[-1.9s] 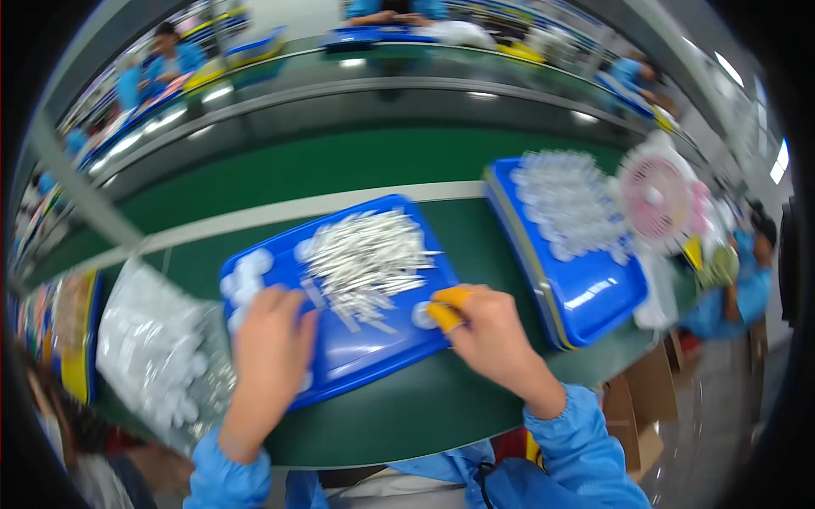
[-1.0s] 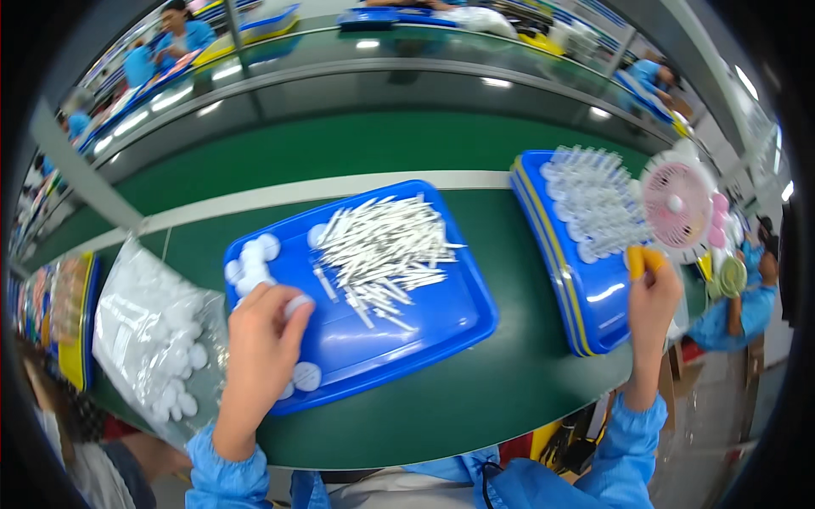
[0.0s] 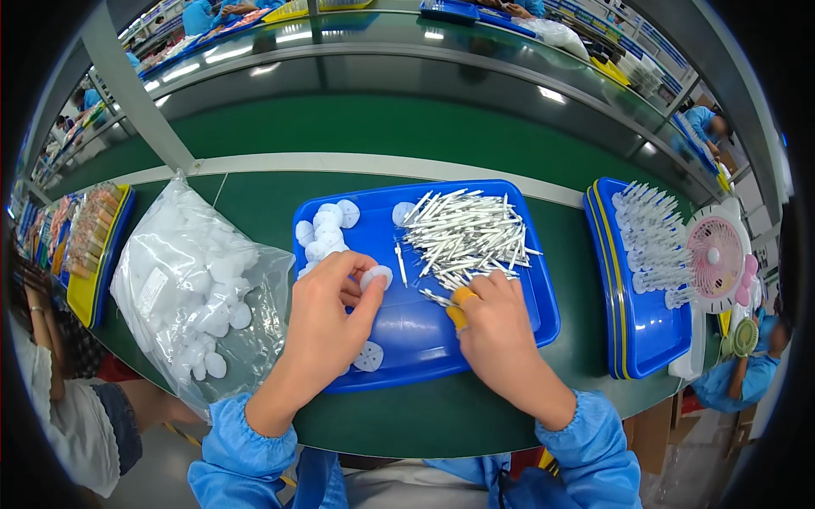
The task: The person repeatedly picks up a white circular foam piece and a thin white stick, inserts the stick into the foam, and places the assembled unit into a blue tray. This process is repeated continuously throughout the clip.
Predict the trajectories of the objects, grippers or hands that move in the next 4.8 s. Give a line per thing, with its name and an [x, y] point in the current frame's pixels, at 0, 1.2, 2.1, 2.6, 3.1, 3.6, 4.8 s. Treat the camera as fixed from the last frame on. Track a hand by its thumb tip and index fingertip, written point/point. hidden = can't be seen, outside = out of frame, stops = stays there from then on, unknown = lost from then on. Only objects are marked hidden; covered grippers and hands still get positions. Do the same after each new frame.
white round perforated disc: [377, 277] [425, 321] [410, 301] [417, 313] [423, 317] [425, 327] [421, 320]
thin white sticks: [437, 298] [441, 324] [428, 329] [438, 340] [449, 339] hidden [444, 343]
left hand: [382, 281]/[373, 272] [424, 335]/[422, 319] [403, 309]/[404, 298] [415, 321]/[416, 308] [424, 330]/[422, 313] [421, 340]/[424, 326] [423, 332]/[415, 317]
right hand: [464, 322]/[459, 307] [462, 358]/[452, 335] [492, 339]/[481, 324] [482, 357]/[467, 332] [474, 355]/[455, 326] [462, 365]/[453, 346] [473, 359]/[456, 331]

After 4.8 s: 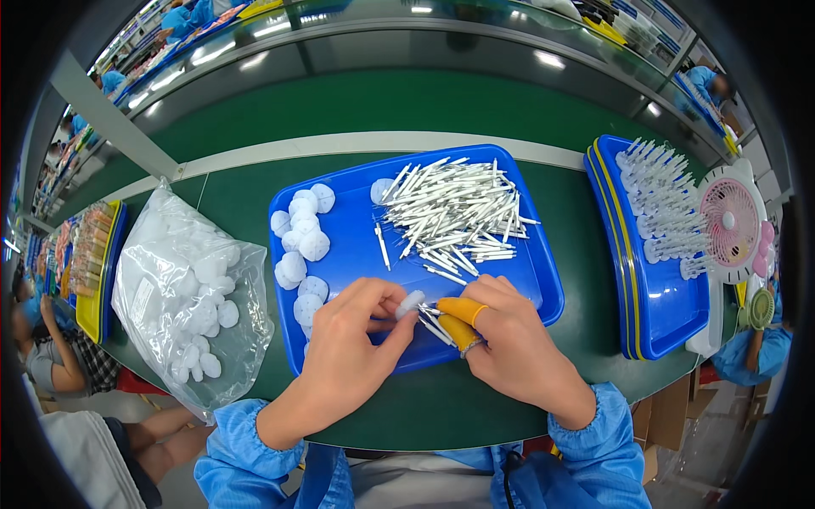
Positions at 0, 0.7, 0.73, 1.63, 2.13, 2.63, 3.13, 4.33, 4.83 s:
thin white sticks: [436, 328] hidden hidden [427, 343] [429, 336] hidden hidden hidden hidden
left hand: [411, 317]/[402, 301] [408, 328]/[409, 312] [408, 329]/[409, 313] [408, 319]/[405, 301] [405, 317]/[408, 299] [415, 322]/[407, 308] [411, 332]/[408, 313] [423, 332]/[410, 277] [426, 342]/[414, 280]
right hand: [469, 343]/[449, 315] [451, 346]/[430, 319] [449, 345]/[428, 319] [467, 349]/[439, 317] [471, 352]/[444, 319] [455, 350]/[440, 321] [446, 352]/[435, 335] [482, 359]/[441, 322] [489, 356]/[447, 319]

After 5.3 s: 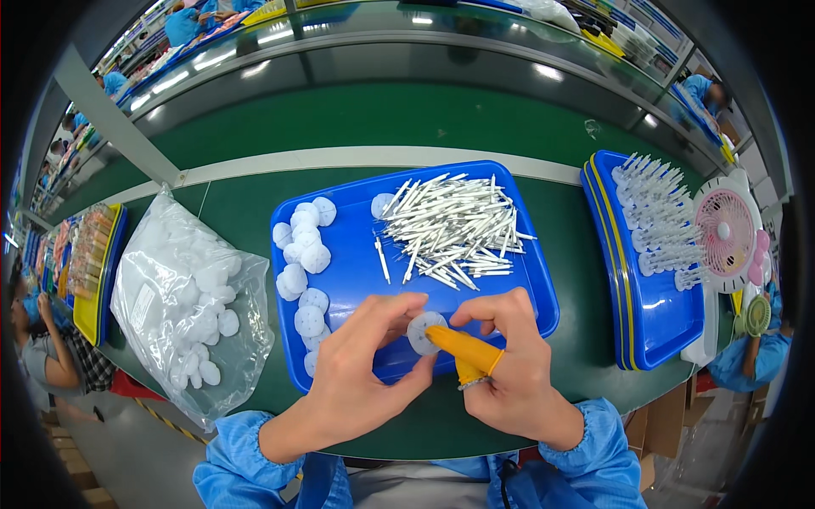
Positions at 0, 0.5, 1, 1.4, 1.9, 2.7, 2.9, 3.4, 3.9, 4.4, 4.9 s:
white round perforated disc: [427, 332] [430, 337] [431, 337] [429, 337] [427, 330] [443, 356] [589, 321] [676, 281] stops
white round perforated disc: [360, 360] [360, 360] [360, 360] [360, 360] [360, 360] [360, 360] [360, 360] [360, 360] [360, 360] [352, 365] [428, 329]
thin white sticks: hidden hidden hidden hidden hidden [482, 357] [627, 320] [692, 277] stops
left hand: [423, 361]/[422, 300] [430, 362]/[431, 302] [430, 365]/[428, 301] [430, 362]/[427, 301] [427, 360]/[420, 296] [432, 391]/[430, 309] [416, 369]/[410, 313] [325, 335]/[314, 308] [327, 331]/[315, 302] [358, 372]/[357, 347] [428, 333]/[430, 321]
right hand: [472, 371]/[439, 336] [475, 367]/[437, 332] [476, 366]/[450, 330] [472, 371]/[439, 340] [468, 385]/[440, 355] [473, 370]/[475, 335] [603, 326]/[609, 308] [688, 280]/[695, 264] [456, 293]/[450, 280] [461, 352]/[442, 325] [466, 366]/[455, 324]

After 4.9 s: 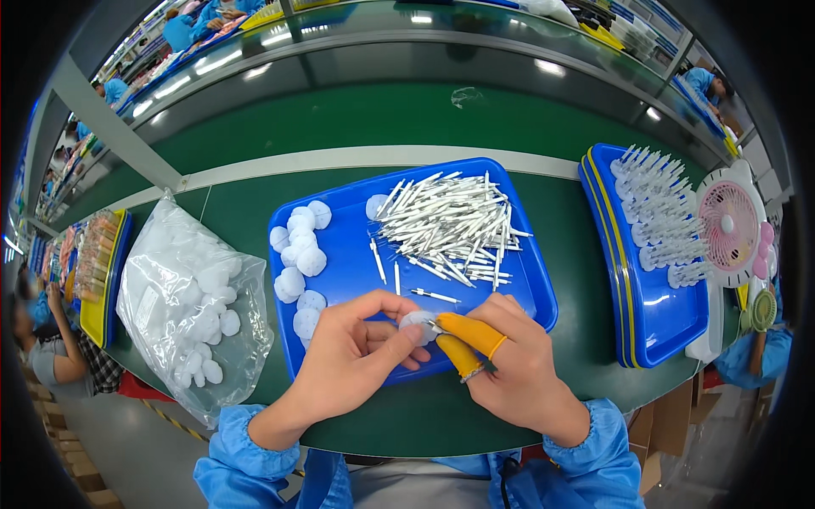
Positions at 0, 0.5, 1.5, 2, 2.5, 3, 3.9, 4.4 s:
white round perforated disc: [418, 327] [413, 321] [391, 303] [406, 320] [401, 314] [407, 320] [337, 272] [393, 310]
thin white sticks: [436, 327] [432, 334] [418, 325] [432, 353] [432, 340] [429, 326] [361, 294] [417, 340]
left hand: [420, 331]/[423, 319] [411, 329]/[408, 314] [390, 318]/[387, 299] [402, 331]/[403, 317] [397, 327]/[403, 312] [407, 332]/[401, 320] [334, 280]/[330, 268] [388, 319]/[390, 306]
right hand: [460, 365]/[448, 322] [463, 370]/[445, 335] [457, 325]/[450, 310] [458, 361]/[434, 326] [470, 362]/[447, 325] [462, 363]/[444, 332] [426, 303]/[418, 295] [459, 355]/[443, 319]

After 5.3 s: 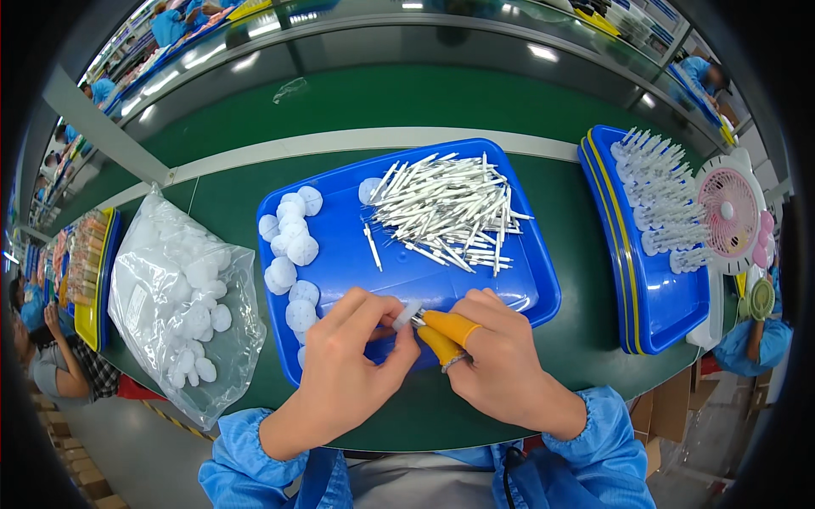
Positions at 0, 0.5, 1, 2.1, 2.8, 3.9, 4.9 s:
white round perforated disc: [406, 314] [370, 284] [393, 298] [402, 315] [410, 309] [409, 307] [417, 316]
thin white sticks: [419, 321] [396, 309] [418, 326] [423, 342] hidden hidden hidden
left hand: [408, 329]/[400, 314] [373, 300]/[369, 281] [387, 310]/[382, 296] [402, 329]/[397, 312] [416, 337]/[405, 283] [415, 334]/[401, 280] [421, 345]/[410, 282]
right hand: [451, 359]/[436, 334] [441, 287]/[429, 267] [461, 342]/[434, 303] [447, 356]/[432, 331] [465, 347]/[433, 312] [467, 366]/[432, 326] [471, 354]/[442, 319]

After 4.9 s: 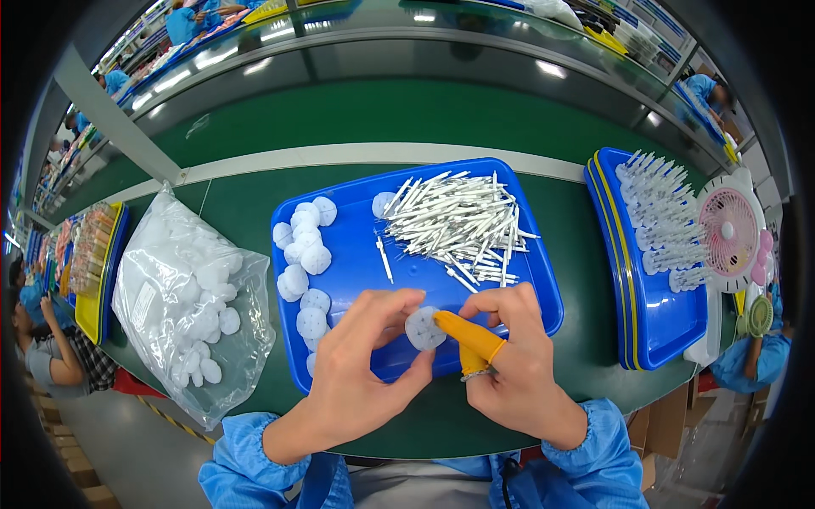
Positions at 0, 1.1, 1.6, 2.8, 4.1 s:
white round perforated disc: [425, 327] [429, 331] [430, 330] [428, 334] [650, 301]
left hand: [428, 355]/[421, 295] [432, 359]/[427, 296] [432, 359]/[427, 296] [432, 361]/[428, 298] [365, 203]/[354, 187]
right hand: [476, 365]/[450, 331] [477, 370]/[440, 334] [478, 373]/[440, 335] [469, 375]/[433, 338] [666, 304]/[670, 289]

